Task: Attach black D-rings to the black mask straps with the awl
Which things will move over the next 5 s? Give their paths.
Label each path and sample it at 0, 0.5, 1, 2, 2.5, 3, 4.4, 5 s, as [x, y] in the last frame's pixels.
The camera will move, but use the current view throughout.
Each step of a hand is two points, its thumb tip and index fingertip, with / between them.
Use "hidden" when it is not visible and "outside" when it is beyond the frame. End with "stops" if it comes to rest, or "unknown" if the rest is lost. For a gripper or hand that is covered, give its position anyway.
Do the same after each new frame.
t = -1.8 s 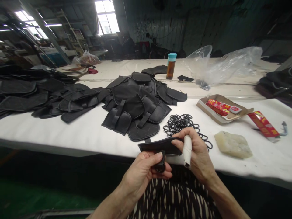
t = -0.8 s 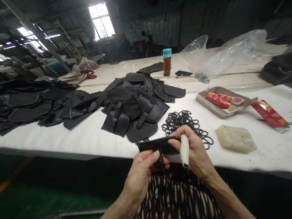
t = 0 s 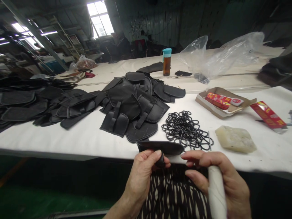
white-handled awl: [216, 189] [192, 162] [188, 153] outside [291, 151] outside [196, 159] [216, 172]
black mask piece with strap: [160, 148] [158, 146] [158, 144] hidden hidden [150, 141] [160, 143] [161, 143]
right hand: [190, 169]/[201, 169] [181, 146]/[185, 148] [176, 141]/[180, 143] [272, 144]/[275, 157] [257, 134]/[260, 146] [263, 137]/[266, 150] [174, 148]/[176, 154] [187, 163]/[192, 164]

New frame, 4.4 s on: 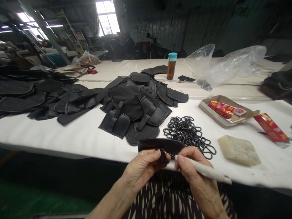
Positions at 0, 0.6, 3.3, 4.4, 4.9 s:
white-handled awl: [203, 170] [227, 187] hidden [198, 182] [210, 186]
black mask piece with strap: [161, 148] [162, 148] [79, 102] stops
black mask piece with strap: [115, 123] [115, 123] [122, 138] [163, 159] [163, 160]
left hand: [163, 152]/[167, 155] [160, 149]/[164, 155] [126, 123]/[119, 127] [161, 139]/[158, 146] [161, 140]/[160, 145]
right hand: [179, 156]/[181, 162] [194, 174]/[199, 175] unknown

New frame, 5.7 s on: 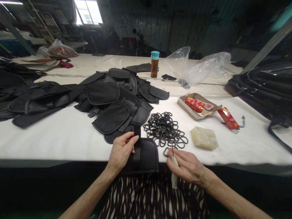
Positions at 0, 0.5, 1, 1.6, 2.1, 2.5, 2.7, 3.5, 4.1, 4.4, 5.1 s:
white-handled awl: [175, 170] [186, 147] [162, 146] [149, 160] [165, 149] [165, 151] [156, 169] [154, 180] [153, 176] [156, 175] [153, 174]
black mask piece with strap: [141, 155] [147, 161] [151, 164] [142, 166] [149, 165] [147, 161] [138, 150] [141, 152] [142, 155] stops
black D-ring: hidden [171, 137] [157, 134] [144, 141] [149, 145] hidden hidden hidden hidden hidden hidden
left hand: [139, 137]/[138, 137] [147, 140]/[146, 146] [150, 145]/[151, 152] [147, 146]/[151, 135] [148, 145]/[151, 144] [142, 147]/[140, 153] [138, 146]/[147, 164] [143, 153]/[148, 162] [143, 163]/[147, 169] [143, 161]/[148, 169] [144, 160]/[150, 168]
right hand: [173, 162]/[166, 163] [175, 137]/[177, 134] [163, 137]/[157, 133] [150, 150]/[143, 150] [153, 143]/[157, 141] [154, 141]/[158, 139] [150, 153]/[148, 156] [149, 165]/[149, 164] [149, 165]/[151, 166] [149, 163]/[152, 165] [147, 162]/[151, 166]

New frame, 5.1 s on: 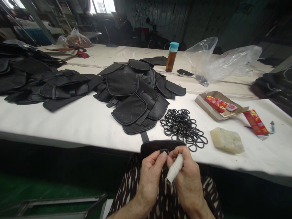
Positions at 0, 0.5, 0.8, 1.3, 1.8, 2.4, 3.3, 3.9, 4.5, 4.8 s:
white-handled awl: [176, 167] [175, 167] [185, 176] [196, 157] [198, 150] [198, 151] outside [274, 153] outside [242, 165]
black mask piece with strap: [162, 148] [163, 147] [163, 146] [169, 144] [174, 138] [173, 139] [175, 134] stops
black D-ring: hidden hidden hidden [161, 166] [164, 158] [164, 159] [171, 150] [173, 151] [174, 151] [175, 151]
left hand: [166, 153]/[170, 161] [166, 152]/[169, 162] [164, 149]/[169, 157] [166, 148]/[169, 154] [168, 143]/[170, 148] [166, 144]/[170, 147] [168, 141]/[173, 139] [170, 140]/[176, 140] [170, 141]/[173, 141] [174, 141]/[175, 142]
right hand: [169, 155]/[172, 159] [169, 154]/[172, 158] [177, 157]/[179, 158] [182, 140]/[189, 142] [184, 136]/[192, 138] [184, 138]/[192, 139] [269, 151]/[263, 160] [248, 137]/[248, 147] [260, 145]/[254, 156] [219, 149]/[213, 157]

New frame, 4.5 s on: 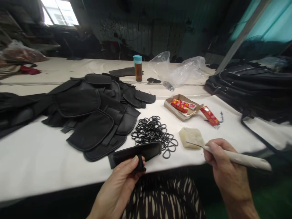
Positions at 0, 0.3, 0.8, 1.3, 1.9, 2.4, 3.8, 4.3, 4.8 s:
white-handled awl: [235, 158] [195, 170] [181, 167] [174, 168] [183, 189] [147, 202] hidden hidden [169, 183]
black mask piece with strap: [137, 154] [139, 154] [139, 153] [139, 154] [137, 154] [135, 155] [104, 149] outside outside
black mask piece with strap: [91, 130] [91, 130] [91, 130] [91, 130] [91, 130] [91, 130] [91, 130] [91, 130] [92, 142]
black D-ring: [142, 172] [142, 172] [141, 171] [141, 172] [136, 173] hidden [103, 168] hidden hidden
left hand: [139, 160]/[141, 159] [139, 160]/[141, 161] [138, 160]/[141, 161] [137, 159]/[140, 162] [133, 157]/[136, 162] [131, 159]/[132, 164] [96, 158]/[103, 157] [62, 125]/[67, 122] [96, 164]/[103, 149]
right hand: [209, 142]/[209, 153] [177, 158]/[175, 167] [161, 157]/[162, 163] [155, 160]/[156, 167] [162, 179]/[165, 181] [139, 180]/[131, 174] unknown

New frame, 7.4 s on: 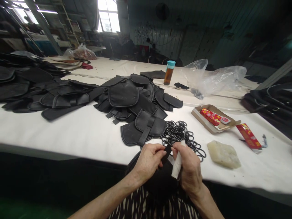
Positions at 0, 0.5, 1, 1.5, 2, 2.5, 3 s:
white-handled awl: [178, 161] [172, 166] [180, 163] [185, 160] [171, 202] [176, 195] [172, 185]
black mask piece with strap: [158, 176] [157, 175] [161, 174] [164, 169] [159, 158] [159, 156] [158, 159]
black D-ring: [171, 148] [165, 149] [166, 153] hidden hidden hidden hidden
left hand: [165, 153]/[168, 158] [163, 150]/[166, 154] [164, 152]/[167, 148] [163, 152]/[162, 147] [159, 153]/[165, 165] [164, 159]/[168, 167] [165, 166]/[171, 167]
right hand: [176, 152]/[171, 150] [171, 156]/[166, 157] [172, 154]/[173, 149] [172, 148]/[177, 148] [168, 186]/[160, 193] [169, 174]/[169, 176] [168, 169]/[169, 174]

